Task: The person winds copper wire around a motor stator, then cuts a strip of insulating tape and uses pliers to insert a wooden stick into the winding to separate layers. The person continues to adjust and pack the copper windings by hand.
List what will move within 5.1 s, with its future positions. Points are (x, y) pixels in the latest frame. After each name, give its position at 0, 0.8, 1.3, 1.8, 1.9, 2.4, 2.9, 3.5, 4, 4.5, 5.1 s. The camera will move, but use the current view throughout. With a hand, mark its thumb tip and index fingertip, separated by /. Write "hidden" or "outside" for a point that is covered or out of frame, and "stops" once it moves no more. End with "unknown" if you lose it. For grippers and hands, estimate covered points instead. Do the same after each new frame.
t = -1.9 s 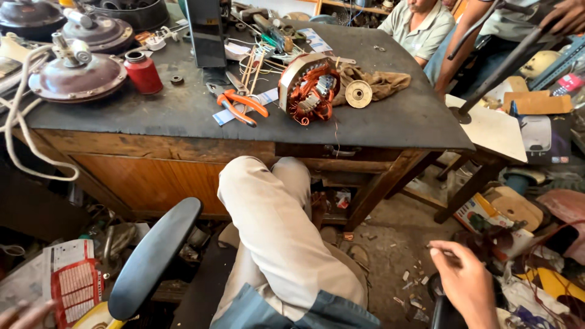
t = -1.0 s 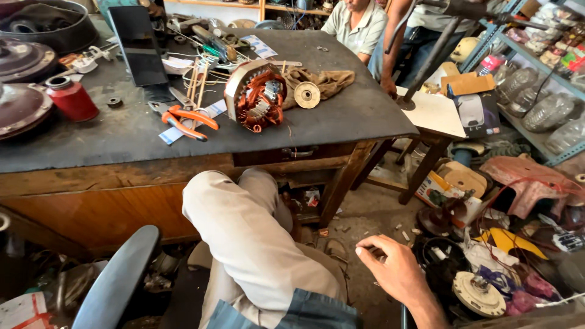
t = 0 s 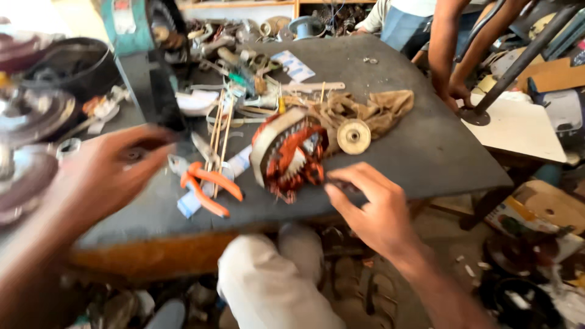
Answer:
motor stator with copper windings: (290, 154) (279, 156) (278, 158) (283, 160) (285, 162) (282, 165) (281, 157) (281, 158) (282, 161) (278, 161) (276, 155)
left hand: (170, 157)/(173, 140) (271, 145)/(280, 129) (271, 148)/(281, 128) (271, 148)/(281, 135) (271, 152)/(280, 139) (272, 153)/(282, 134) (268, 157)/(276, 140) (267, 155)/(277, 139) (270, 155)/(280, 139) (272, 156)/(277, 140) (255, 151)/(266, 146)
right hand: (332, 192)/(336, 179) (301, 163)/(304, 150) (296, 166)/(310, 147) (302, 185)/(304, 171) (303, 183)/(305, 173) (312, 173)/(311, 168) (300, 169)/(311, 151) (303, 164)/(305, 160) (311, 159)/(307, 175) (308, 158)/(311, 164) (309, 160)/(313, 159)

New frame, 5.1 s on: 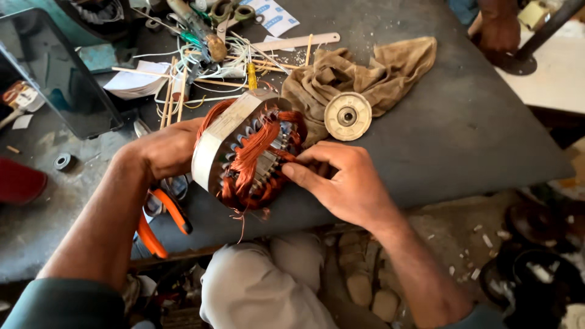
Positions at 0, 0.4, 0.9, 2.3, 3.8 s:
motor stator with copper windings: (249, 151) (249, 148) (246, 146) (254, 147) (234, 145)
left hand: (219, 146)/(238, 134) (227, 131)/(239, 122) (239, 153)/(250, 111) (252, 138)/(256, 97) (235, 171)/(181, 110)
right hand: (288, 170)/(295, 164) (291, 170)/(298, 162) (296, 165)/(298, 153) (289, 162)/(303, 82) (303, 142)/(302, 119)

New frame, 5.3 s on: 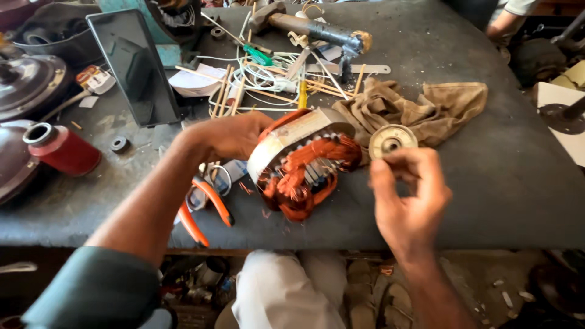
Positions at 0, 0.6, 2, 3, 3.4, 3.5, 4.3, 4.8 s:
left hand: (281, 164)/(293, 156) (286, 168)/(297, 158) (274, 167)/(275, 142) (278, 172)/(288, 162) (280, 172)/(291, 162) (278, 171)/(290, 161) (276, 165)/(287, 152) (275, 164)/(290, 149)
right hand: (378, 162)/(390, 157) (308, 193)/(313, 174) (295, 202)/(312, 188) (302, 199)/(308, 172) (309, 194)/(310, 181) (314, 195)/(313, 185) (301, 187)/(354, 160) (286, 187)/(364, 122)

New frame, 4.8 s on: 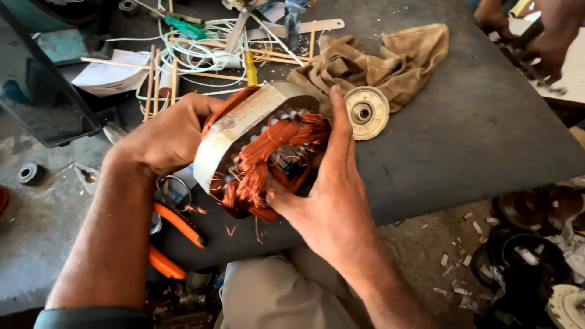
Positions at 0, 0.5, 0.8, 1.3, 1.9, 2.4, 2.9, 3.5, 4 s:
left hand: (239, 155)/(253, 133) (243, 154)/(251, 138) (243, 156)/(254, 140) (207, 139)/(223, 116) (218, 144)/(233, 123) (213, 141)/(234, 119) (215, 116)/(224, 128) (221, 124)/(233, 133) (223, 132)/(235, 126)
right hand: (258, 183)/(340, 87) (269, 172)/(318, 97) (270, 175)/(316, 99) (304, 173)/(341, 141) (288, 190)/(293, 163) (280, 211)/(277, 160) (287, 230)/(297, 165) (280, 235)/(291, 168) (279, 240)/(290, 170)

